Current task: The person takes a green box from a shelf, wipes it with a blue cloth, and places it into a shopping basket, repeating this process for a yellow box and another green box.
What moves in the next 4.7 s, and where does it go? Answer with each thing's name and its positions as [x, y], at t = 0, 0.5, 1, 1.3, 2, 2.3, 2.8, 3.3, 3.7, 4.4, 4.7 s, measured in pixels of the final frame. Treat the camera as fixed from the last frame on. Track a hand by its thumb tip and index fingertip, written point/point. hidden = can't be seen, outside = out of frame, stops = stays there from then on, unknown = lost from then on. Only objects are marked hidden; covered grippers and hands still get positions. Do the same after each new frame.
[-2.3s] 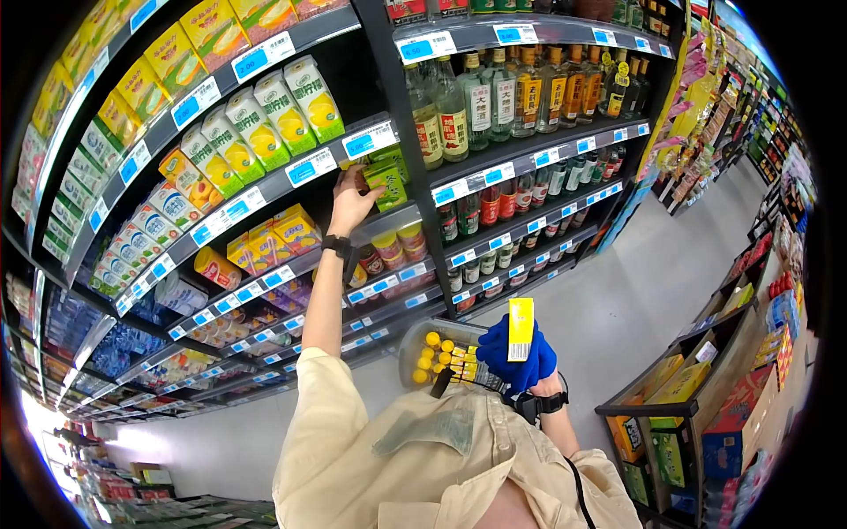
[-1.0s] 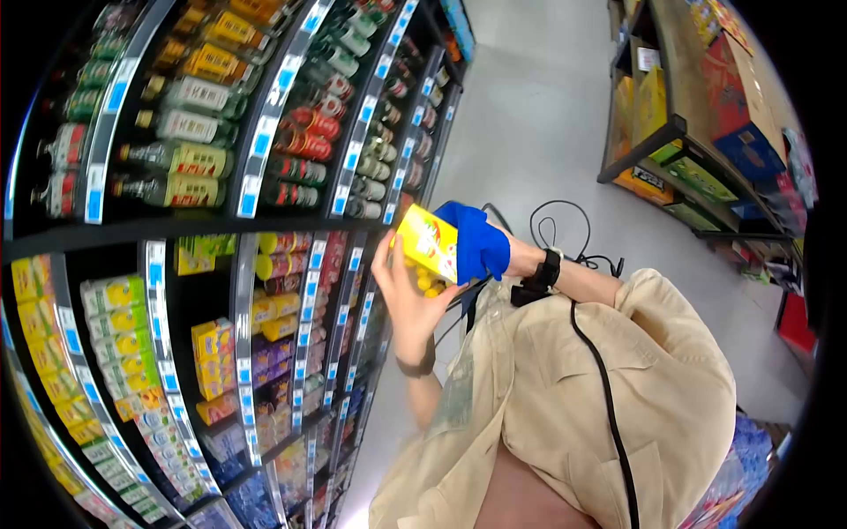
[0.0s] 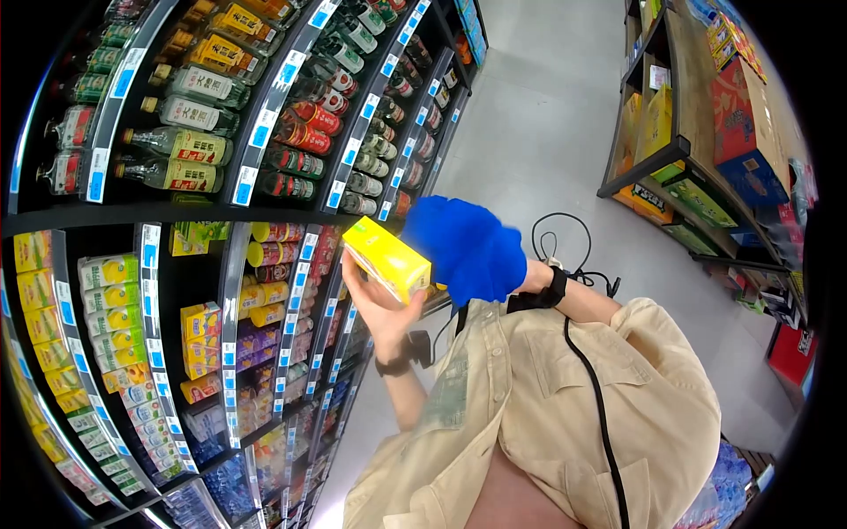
yellow drink carton: [386, 259] [426, 266] [464, 271] [398, 264] [429, 258] [431, 235] [430, 253] [417, 250] [449, 257] [423, 267] [406, 284]
blue cloth: [466, 249] [468, 252] [481, 249] [477, 270] [475, 266] [468, 240] [471, 254] [467, 264] [487, 258] [487, 263] [464, 258]
left hand: [425, 289]/[345, 246] [457, 296]/[378, 246] [493, 301]/[418, 248] [447, 299]/[366, 243] [467, 275]/[382, 227] [462, 274]/[376, 238] [469, 280]/[401, 228] [448, 276]/[384, 227] [469, 286]/[422, 229] [463, 281]/[420, 232] [434, 281]/[402, 256]
right hand: [455, 274]/[432, 239] [437, 269]/[409, 240] [481, 246]/[433, 218] [452, 291]/[431, 241] [450, 244]/[432, 244] [444, 242]/[442, 221] [451, 230]/[438, 230] [445, 258]/[429, 263] [458, 235]/[439, 248] [463, 282]/[440, 258] [437, 253]/[428, 258]

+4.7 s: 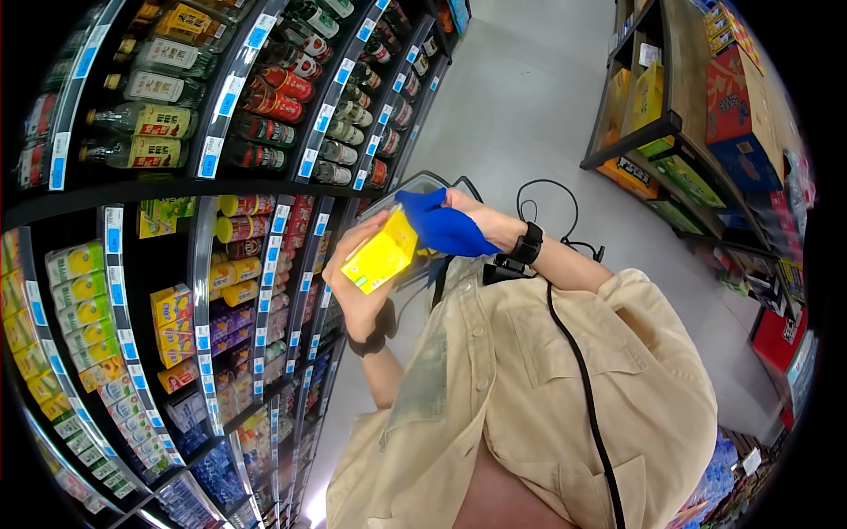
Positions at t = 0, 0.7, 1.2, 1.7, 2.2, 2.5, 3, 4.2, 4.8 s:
yellow drink carton: [380, 253] [369, 240] [410, 275] [365, 268] [179, 276] [160, 251] [158, 234] [159, 222] [150, 231]
blue cloth: [445, 224] [446, 215] [410, 219] [441, 204] [428, 210] [434, 213] [436, 210] [435, 201] [423, 200]
left hand: [412, 249]/[375, 222] [379, 244]/[342, 219] [393, 249]/[402, 238] [347, 251]/[350, 238] [169, 281]/[160, 273] [150, 251]/[138, 247] [168, 238]/[140, 227] [160, 226]/[142, 214] [158, 234]/[141, 227]
right hand: [415, 218]/[405, 224] [424, 205]/[418, 215] [409, 228]/[396, 233] [432, 185]/[421, 188] [417, 168]/[401, 194] [426, 172]/[417, 199] [422, 181]/[413, 204] [426, 164]/[417, 185] [420, 169]/[391, 187]

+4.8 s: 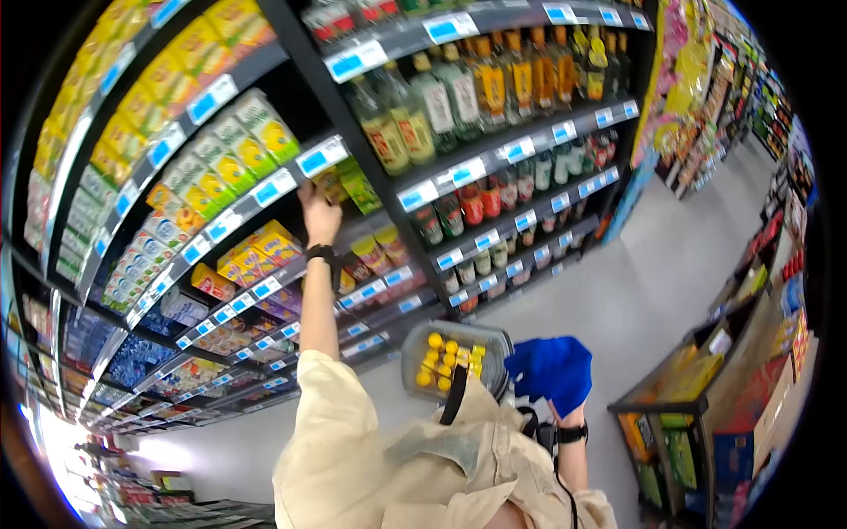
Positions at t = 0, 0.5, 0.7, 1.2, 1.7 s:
blue cloth: [552, 370] [574, 354] [573, 356] [556, 395] [549, 415]
left hand: [332, 196]/[327, 176] [394, 295]/[404, 291] [442, 341]/[447, 341] [476, 359]/[467, 351] [482, 354]/[470, 346]
right hand: [567, 354]/[539, 348] [585, 341]/[568, 337] [582, 349]/[570, 346] [566, 392]/[561, 394] [552, 411]/[549, 417]

